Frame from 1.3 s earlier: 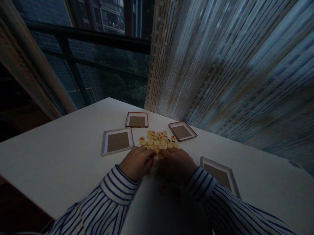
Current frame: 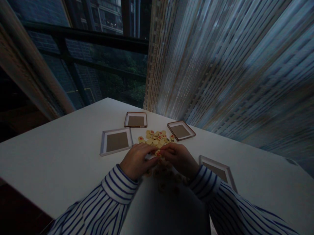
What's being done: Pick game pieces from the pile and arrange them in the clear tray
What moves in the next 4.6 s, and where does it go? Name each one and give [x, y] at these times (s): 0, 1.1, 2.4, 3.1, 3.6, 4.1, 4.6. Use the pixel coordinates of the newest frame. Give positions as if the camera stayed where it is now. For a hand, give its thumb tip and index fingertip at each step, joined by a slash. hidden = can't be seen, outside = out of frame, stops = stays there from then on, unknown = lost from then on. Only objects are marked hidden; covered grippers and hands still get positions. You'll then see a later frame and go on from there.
round wooden game piece with red character: [158, 153] [168, 158] [167, 158] [169, 159] [166, 156] [165, 158] [168, 161]
left hand: [157, 158]/[157, 151] [149, 156]/[150, 155] [149, 151]/[150, 151] [151, 151]/[152, 153] [164, 158]/[165, 154] [164, 156]/[164, 153] [167, 163]/[165, 158]
right hand: [160, 152]/[160, 153] [168, 157]/[165, 158] [166, 164]/[163, 156] [170, 162]/[165, 155] [168, 161]/[167, 156] [165, 164]/[165, 158] [168, 165]/[172, 164]

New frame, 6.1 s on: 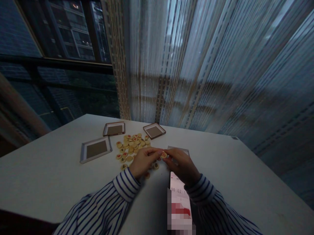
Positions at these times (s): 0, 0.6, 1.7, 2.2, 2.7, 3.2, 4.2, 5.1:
round wooden game piece with red character: [164, 155] [169, 159] [175, 157] [180, 155] [185, 152] [182, 154] [176, 159] [176, 160]
left hand: [164, 152]/[165, 153] [169, 159]/[169, 159] [164, 162]/[165, 160] [163, 165]/[165, 160] stops
right hand: [164, 159]/[162, 152] [171, 164]/[168, 157] [178, 159]/[176, 155] [179, 158]/[178, 153] [185, 153]/[185, 151] [181, 157]/[179, 153] [176, 159]/[175, 160] [178, 161]/[175, 160]

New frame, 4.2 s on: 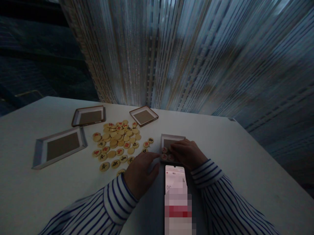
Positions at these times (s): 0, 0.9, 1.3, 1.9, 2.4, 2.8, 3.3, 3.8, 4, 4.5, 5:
left hand: [157, 163]/[161, 156] [156, 163]/[159, 155] [156, 162]/[159, 156] [156, 163]/[160, 156] [155, 162]/[158, 160] [157, 165]/[161, 166] [131, 156]/[132, 156] [106, 142]/[108, 141] [101, 142]/[104, 139] [103, 141]/[105, 140] [104, 141]/[106, 141]
right hand: [171, 150]/[170, 151] [173, 151]/[169, 150] [172, 151]/[168, 151] [173, 152]/[168, 151] [187, 142]/[182, 142] [188, 150]/[185, 155] [185, 153]/[182, 157] [179, 147]/[177, 142] [169, 144]/[167, 140] [134, 153]/[131, 151] [128, 153]/[132, 151]

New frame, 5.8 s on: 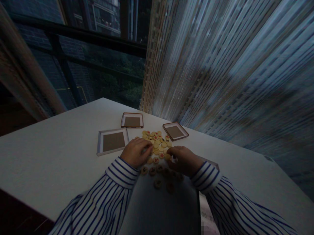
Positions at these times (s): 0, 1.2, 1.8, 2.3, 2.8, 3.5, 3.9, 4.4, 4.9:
left hand: [151, 147]/[152, 148] [152, 148]/[152, 149] [151, 147]/[151, 148] [151, 148]/[151, 148] [148, 150]/[150, 149] [147, 158]/[150, 157] [148, 160]/[150, 157] stops
right hand: [169, 161]/[168, 157] [172, 156]/[172, 150] [172, 155]/[175, 155] [173, 159]/[174, 156] [168, 165]/[167, 163] stops

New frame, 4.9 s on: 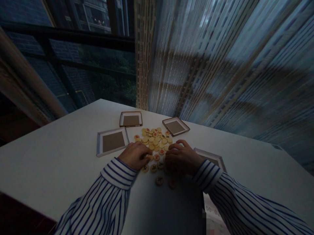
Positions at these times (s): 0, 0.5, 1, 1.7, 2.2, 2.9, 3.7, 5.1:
round wooden game piece with red character: [150, 157] [150, 157] [150, 157] [150, 156] [151, 147] [152, 143] [153, 146] [153, 158]
left hand: [148, 159]/[151, 155] [150, 160]/[152, 156] [149, 161]/[152, 156] [151, 160]/[152, 154] [150, 150]/[153, 143] [152, 142]/[154, 138] [154, 143]/[155, 140] [138, 134]/[140, 132]
right hand: [168, 161]/[166, 159] [167, 159]/[167, 159] [165, 160]/[167, 160] [165, 160]/[167, 159] [166, 160]/[167, 159] [166, 160]/[166, 159] [159, 152]/[158, 147] [153, 160]/[153, 156]

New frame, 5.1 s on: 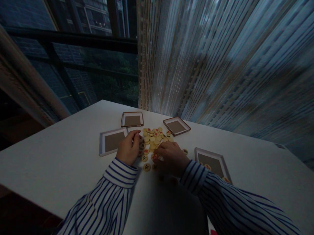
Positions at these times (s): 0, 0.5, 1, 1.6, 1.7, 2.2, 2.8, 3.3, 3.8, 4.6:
round wooden game piece with red character: hidden hidden hidden [157, 141] [157, 141] [158, 138] [158, 138] [162, 137] [163, 140] [168, 137]
right hand: [154, 159]/[154, 155] [152, 160]/[153, 157] [151, 158]/[153, 155] [155, 143]/[155, 141] [156, 144]/[155, 142] [157, 143]/[154, 138] [158, 138]/[153, 137] [160, 138]/[161, 136] [161, 144]/[161, 137] [168, 141]/[165, 135]

